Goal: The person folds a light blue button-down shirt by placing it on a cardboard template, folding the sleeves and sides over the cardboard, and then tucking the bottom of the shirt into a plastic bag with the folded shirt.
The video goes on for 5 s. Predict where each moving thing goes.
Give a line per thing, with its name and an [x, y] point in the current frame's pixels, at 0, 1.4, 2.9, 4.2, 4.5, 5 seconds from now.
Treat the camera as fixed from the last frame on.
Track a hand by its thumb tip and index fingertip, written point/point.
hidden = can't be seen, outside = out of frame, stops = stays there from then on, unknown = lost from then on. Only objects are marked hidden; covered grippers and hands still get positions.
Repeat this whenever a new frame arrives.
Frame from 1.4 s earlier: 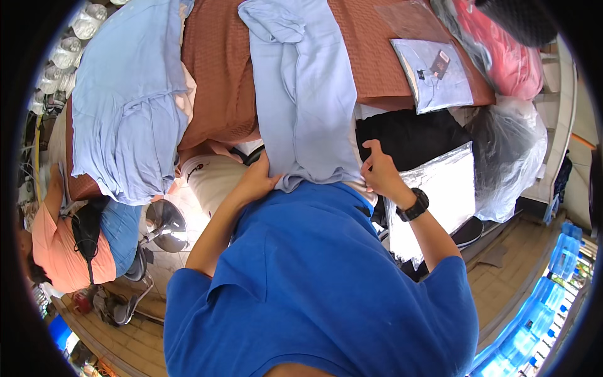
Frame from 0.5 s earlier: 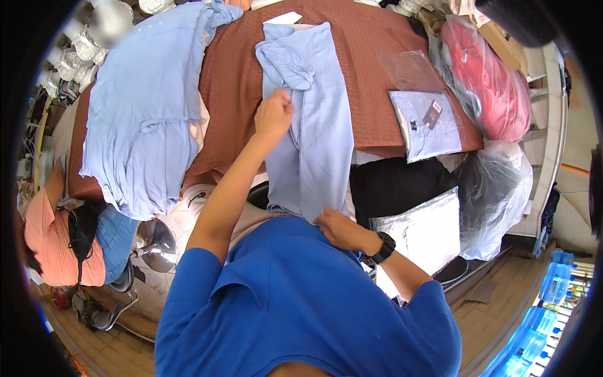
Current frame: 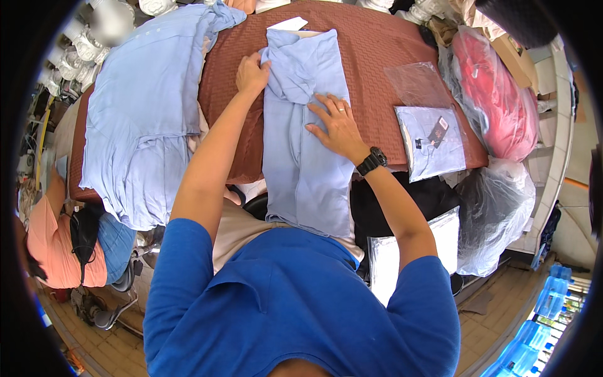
light blue button-down shirt: [307, 132] [306, 126] [306, 128] [306, 117] [310, 126] [311, 127]
left hand: [269, 61]/[260, 58] [280, 82]/[274, 54] [280, 100]/[278, 96] [313, 136]/[316, 130] [293, 138]/[289, 129] [304, 89]/[305, 68]
right hand: [311, 126]/[314, 105] [304, 36]/[311, 43] [319, 93]/[326, 92] [311, 50]/[319, 50] [322, 61]/[329, 57] [338, 72]/[336, 61]

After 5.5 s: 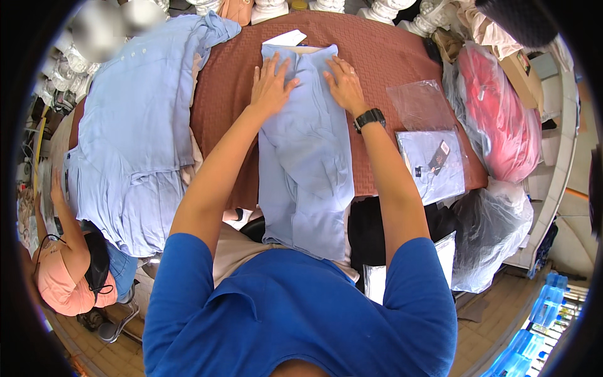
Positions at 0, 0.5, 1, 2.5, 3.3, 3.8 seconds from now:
light blue button-down shirt: [305, 146] [308, 149] [305, 162] [303, 167] [304, 153] [306, 153]
left hand: [298, 80]/[289, 59] [291, 72]/[291, 54] [255, 238]/[259, 237] [271, 241]/[277, 235] [275, 190]/[274, 182] [271, 179]/[267, 175]
right hand: [326, 74]/[329, 60] [316, 73]/[325, 55] [352, 227]/[354, 226] [325, 252]/[315, 240] [339, 176]/[333, 164] [353, 174]/[353, 167]

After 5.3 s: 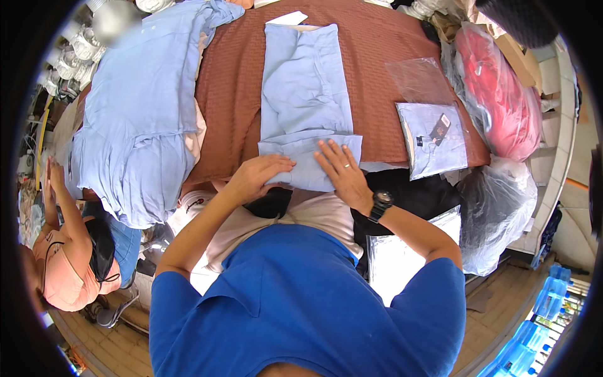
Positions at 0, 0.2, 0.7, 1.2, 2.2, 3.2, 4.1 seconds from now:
light blue button-down shirt: [307, 106] [304, 97] [303, 81] [305, 68] [302, 63] [303, 69] [289, 76]
left hand: [280, 181]/[291, 166] [272, 142]/[276, 135] [273, 72]/[274, 70] [273, 54]/[267, 53] [265, 87]/[256, 87] [277, 43]/[260, 44] [240, 101]/[247, 86]
right hand: [337, 176]/[318, 152] [358, 152]/[340, 138] [336, 75]/[336, 74] [333, 52]/[344, 51] [343, 77]/[350, 79] [332, 41]/[343, 46] [338, 105]/[329, 96]

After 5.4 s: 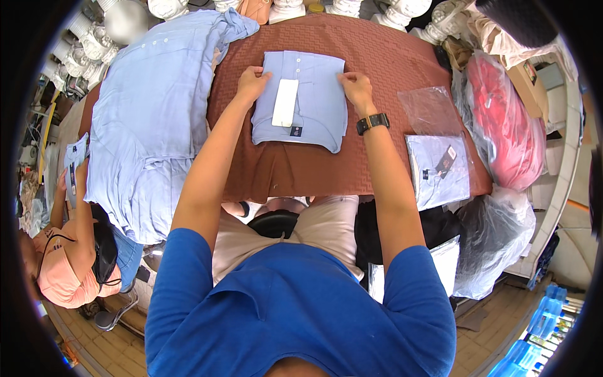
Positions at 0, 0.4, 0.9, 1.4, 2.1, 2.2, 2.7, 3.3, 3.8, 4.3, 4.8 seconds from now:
light blue button-down shirt: [303, 100] [305, 101] [303, 104] [305, 101] [304, 100] [303, 99] [303, 97] [303, 97] [306, 93] [304, 94] [316, 104]
left hand: [271, 74]/[261, 70] [269, 62]/[261, 55] [282, 55]/[275, 56] [266, 70]/[257, 67] [262, 95]/[255, 98] [264, 102]/[257, 102] [271, 104]/[258, 97] [269, 100]/[256, 95] [272, 98]/[266, 96] [271, 106]/[262, 102] [213, 70]/[259, 79]
right hand: [338, 78]/[347, 77] [339, 73]/[348, 69] [334, 58]/[336, 60] [344, 59]/[345, 56] [344, 94]/[350, 96] [338, 101]/[345, 104] [333, 103]/[347, 100] [334, 96]/[347, 98] [337, 94]/[350, 93] [328, 115]/[342, 116] [407, 86]/[380, 86]

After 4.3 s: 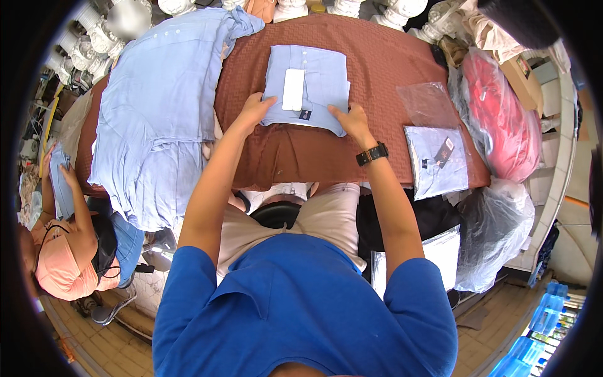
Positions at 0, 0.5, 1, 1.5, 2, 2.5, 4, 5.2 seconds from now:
light blue button-down shirt: [308, 88] [323, 91] [302, 114] [305, 127] [306, 141] [308, 134] [316, 101] [340, 96]
beige cardboard folding template: hidden [333, 51] [304, 72] [305, 70] [305, 73] [308, 59] [247, 94] [287, 98]
left hand: [276, 98]/[268, 95] [232, 51]/[272, 64] [272, 90]/[261, 83] [292, 158]/[297, 152] [276, 87]/[259, 80] [277, 65]/[268, 59] [282, 39]/[278, 41] [319, 86]/[318, 75]
right hand: [331, 108]/[344, 109] [406, 74]/[381, 75] [334, 88]/[344, 80] [366, 127]/[361, 124] [344, 187]/[337, 182] [342, 198]/[344, 187] [384, 101]/[386, 91] [386, 96]/[386, 84]

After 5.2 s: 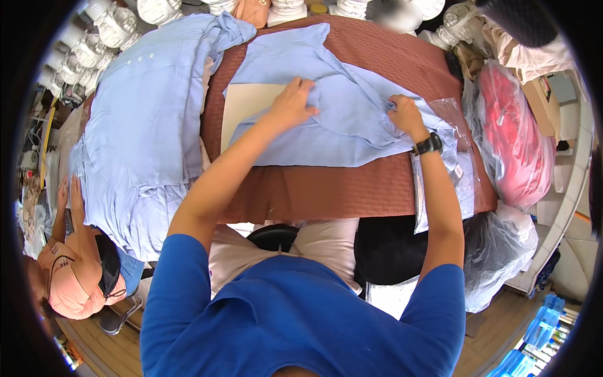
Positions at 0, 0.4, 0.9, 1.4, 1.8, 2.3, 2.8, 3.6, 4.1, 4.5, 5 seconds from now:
light blue button-down shirt: [334, 113] [332, 106] [348, 135] [338, 149] [337, 150] [340, 142] stops
beige cardboard folding template: [250, 104] [250, 104] [250, 104] [250, 104] [250, 104] [274, 117] [276, 119] [281, 129] [274, 129] stops
left hand: [311, 104]/[309, 92] [312, 99]/[306, 91] [288, 221]/[295, 213] [235, 191]/[225, 194] [226, 183]/[213, 173] [216, 162]/[213, 158] [218, 150]/[216, 141] [221, 148]/[222, 143] [220, 146]/[222, 144] [217, 141]/[223, 139] [221, 141]/[221, 139]
right hand: [387, 110]/[388, 96] [377, 100]/[373, 70] [402, 175]/[398, 167] [414, 148]/[411, 137] [413, 155]/[412, 141] [284, 152]/[282, 127] [274, 157]/[265, 135] [286, 170]/[269, 157] [276, 170]/[262, 158] [275, 170]/[261, 158] [252, 151]/[244, 130]

